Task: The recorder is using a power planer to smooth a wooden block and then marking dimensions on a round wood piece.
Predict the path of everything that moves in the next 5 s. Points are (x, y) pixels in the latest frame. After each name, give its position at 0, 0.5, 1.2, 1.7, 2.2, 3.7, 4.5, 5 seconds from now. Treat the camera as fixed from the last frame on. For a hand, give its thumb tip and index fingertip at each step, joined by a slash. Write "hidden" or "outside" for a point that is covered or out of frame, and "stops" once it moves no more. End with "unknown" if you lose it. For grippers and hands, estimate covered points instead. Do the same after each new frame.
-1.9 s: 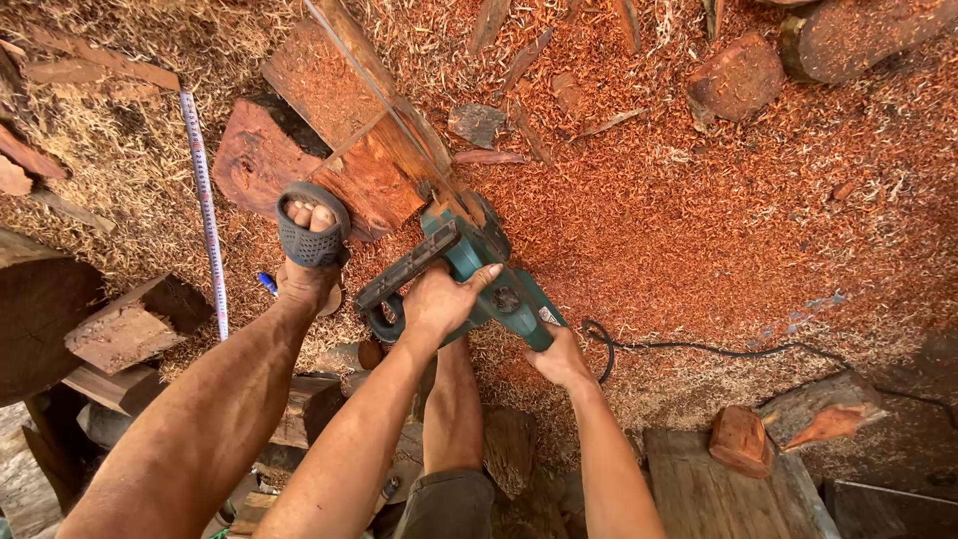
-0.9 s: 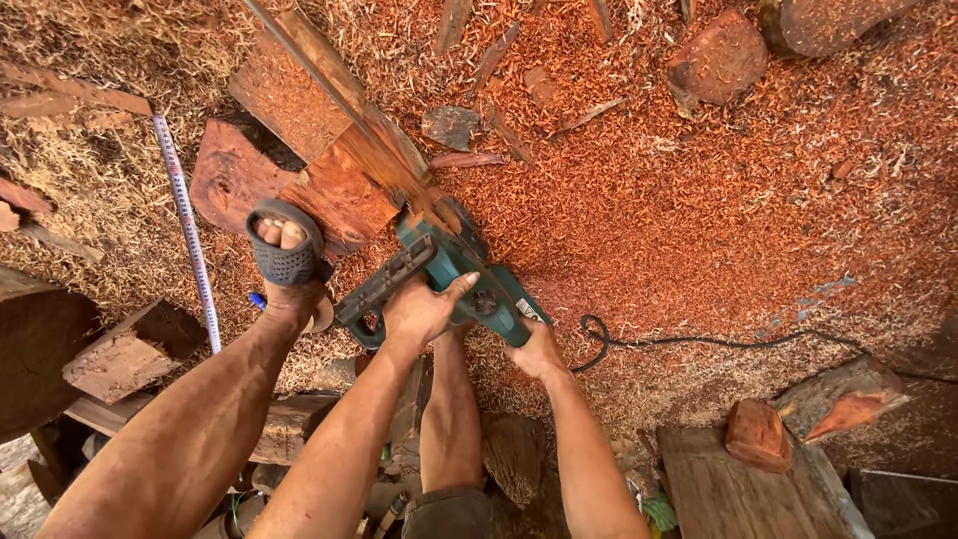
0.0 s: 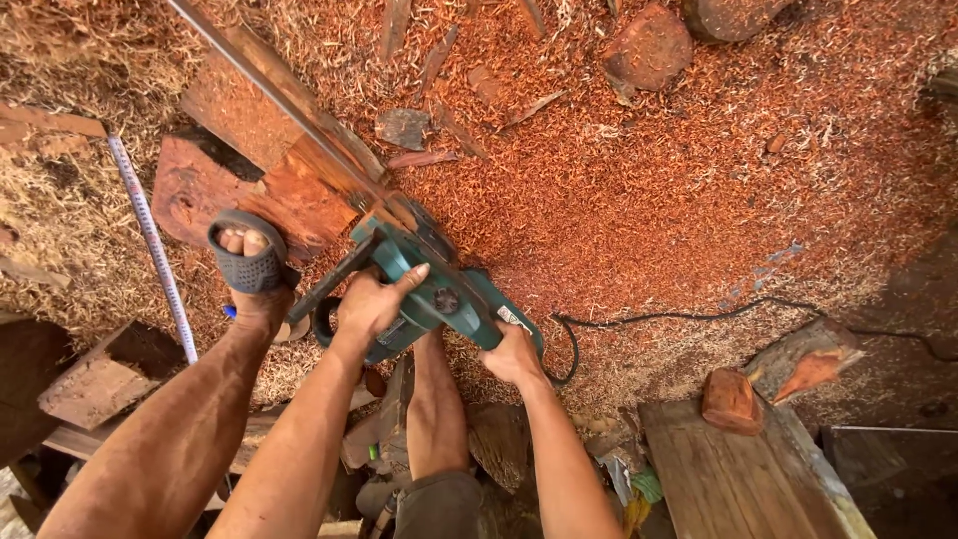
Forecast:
right hand: (486, 355)/(487, 340) (480, 341)/(482, 316) (484, 344)/(481, 321) (485, 354)/(483, 332) (480, 344)/(480, 321) (485, 350)/(482, 332) stops

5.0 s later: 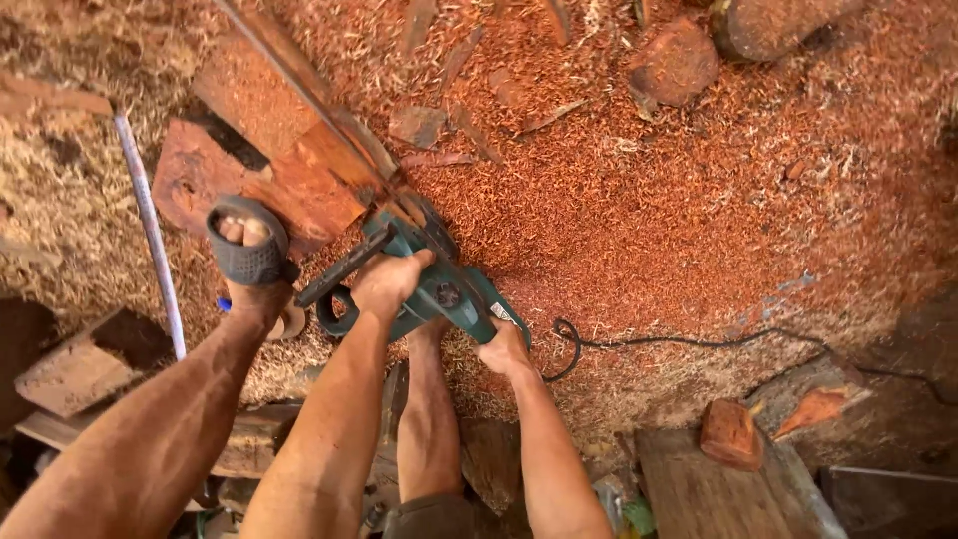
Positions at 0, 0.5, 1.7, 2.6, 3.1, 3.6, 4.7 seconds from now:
teal electric chainsaw: (415, 243) (413, 240) (415, 242) (514, 238) (485, 239) stops
thick faceted orange wood block: (317, 186) (317, 186) (317, 186) (317, 186) (254, 203) (234, 343) (283, 192)
left hand: (431, 256)/(404, 268) (427, 256)/(409, 272) (432, 257)/(410, 270) (388, 291)/(345, 220) (185, 269)/(145, 182) (95, 428)/(85, 316) (254, 256)/(221, 206)
right hand: (477, 350)/(478, 330) (479, 352)/(478, 334) (475, 351)/(477, 327) (522, 341)/(547, 323) (436, 389)/(461, 365) (212, 290)/(244, 232) (442, 380)/(488, 376)

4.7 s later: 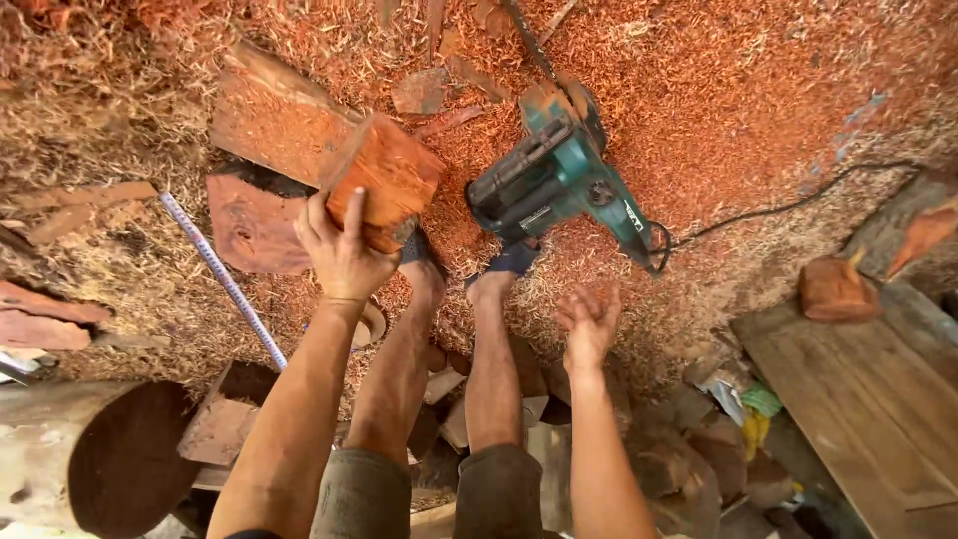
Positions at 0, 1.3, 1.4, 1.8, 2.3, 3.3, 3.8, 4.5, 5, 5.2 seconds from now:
teal electric chainsaw: (557, 157) (557, 157) (557, 157) (557, 157) (555, 130) (496, 184) stops
thick faceted orange wood block: (383, 180) (406, 120) (402, 127) (418, 127) (431, 116) stops
left hand: (382, 240)/(356, 189) (404, 182)/(368, 128) (419, 176)/(365, 127) (419, 189)/(379, 163) (579, 133)/(535, 178) (542, 189)/(512, 210) (531, 194)/(510, 224) (528, 190)/(506, 224) stops
right hand: (579, 299)/(617, 283) (597, 290)/(619, 270) (603, 294)/(624, 271) (604, 296)/(624, 274) (614, 270)/(646, 250) (582, 259)/(579, 234) (578, 264)/(578, 237) (586, 262)/(581, 237) stops

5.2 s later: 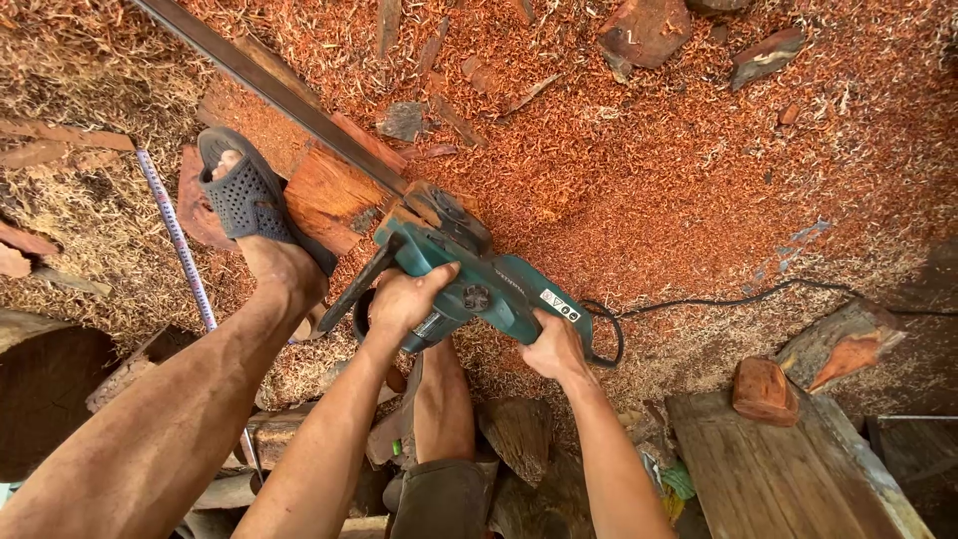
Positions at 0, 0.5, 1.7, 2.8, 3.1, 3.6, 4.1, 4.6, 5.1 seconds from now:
left hand: (452, 268)/(437, 286) (462, 276)/(439, 293) (453, 273)/(434, 289) (446, 269)/(434, 287) (450, 272)/(431, 291) (459, 266)/(438, 275) (462, 265)/(439, 267) (464, 263)/(445, 267) (462, 263)/(445, 262)
right hand: (526, 349)/(529, 313) (521, 338)/(527, 306) (524, 355)/(526, 327) (519, 368)/(524, 349) (520, 361)/(524, 338) (516, 344)/(524, 308) (512, 327)/(515, 298) (515, 320)/(515, 289) (515, 314)/(517, 285)

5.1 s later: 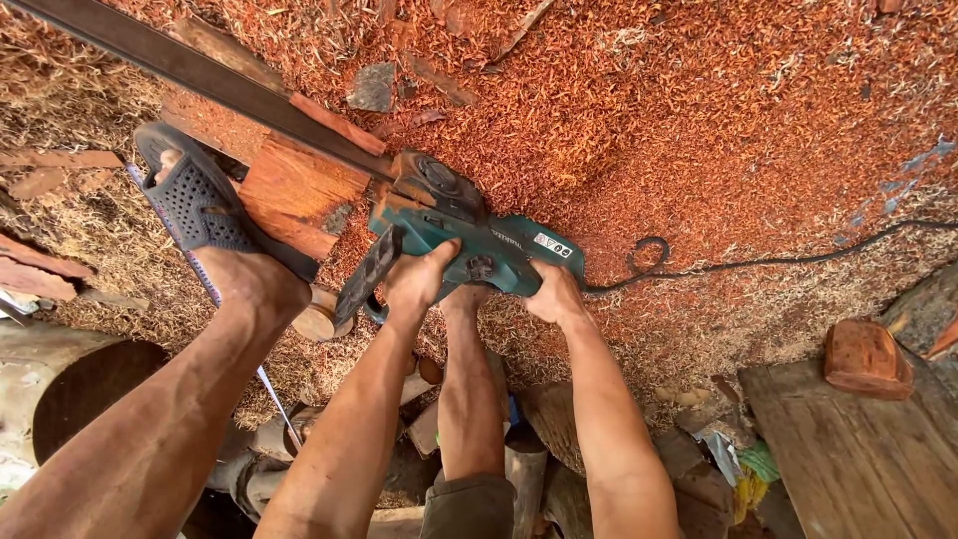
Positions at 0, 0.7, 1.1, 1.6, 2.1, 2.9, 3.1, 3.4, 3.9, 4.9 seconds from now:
teal electric chainsaw: (434, 217) (435, 215) (465, 217) (524, 209) (501, 287) stops
thick faceted orange wood block: (302, 187) (302, 187) (302, 187) (302, 187) (261, 258) (291, 278) (308, 283) (250, 311) (268, 295) (279, 325)
left hand: (457, 244)/(443, 247) (457, 235)/(436, 259) (512, 248)/(481, 242) (511, 297)/(489, 284) (271, 293)/(192, 231) (206, 281)/(238, 240) (241, 287)/(269, 253) (183, 315)/(220, 273) (205, 289)/(222, 265) (211, 347)/(212, 280)
right hand: (524, 297)/(524, 266) (532, 301)/(533, 263) (569, 306)/(582, 275) (616, 283)/(649, 263) (587, 406)/(611, 379) (329, 281)/(350, 224) (308, 305)/(325, 239) (258, 375)/(241, 293) (284, 346)/(260, 258) (274, 328)/(256, 296)

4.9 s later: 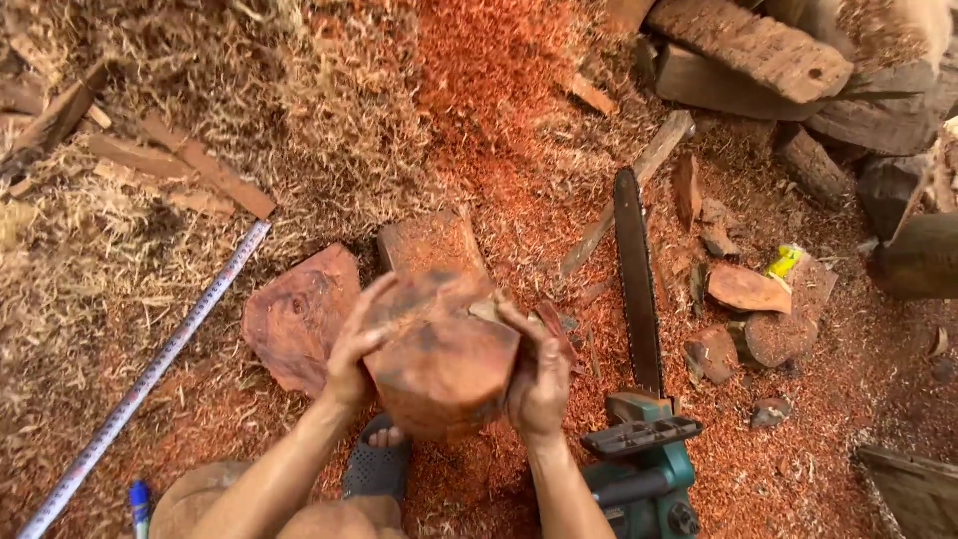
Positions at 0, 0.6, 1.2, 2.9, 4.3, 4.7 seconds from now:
thick faceted orange wood block: (440, 353) (458, 340) (433, 317) (721, 350) hidden hidden
left hand: (380, 322)/(392, 277) (397, 292)/(419, 279) (303, 295)/(343, 287) unknown
right hand: (549, 338)/(511, 310) (540, 334)/(522, 314) (473, 402)/(524, 312) (810, 461)/(870, 425) unknown

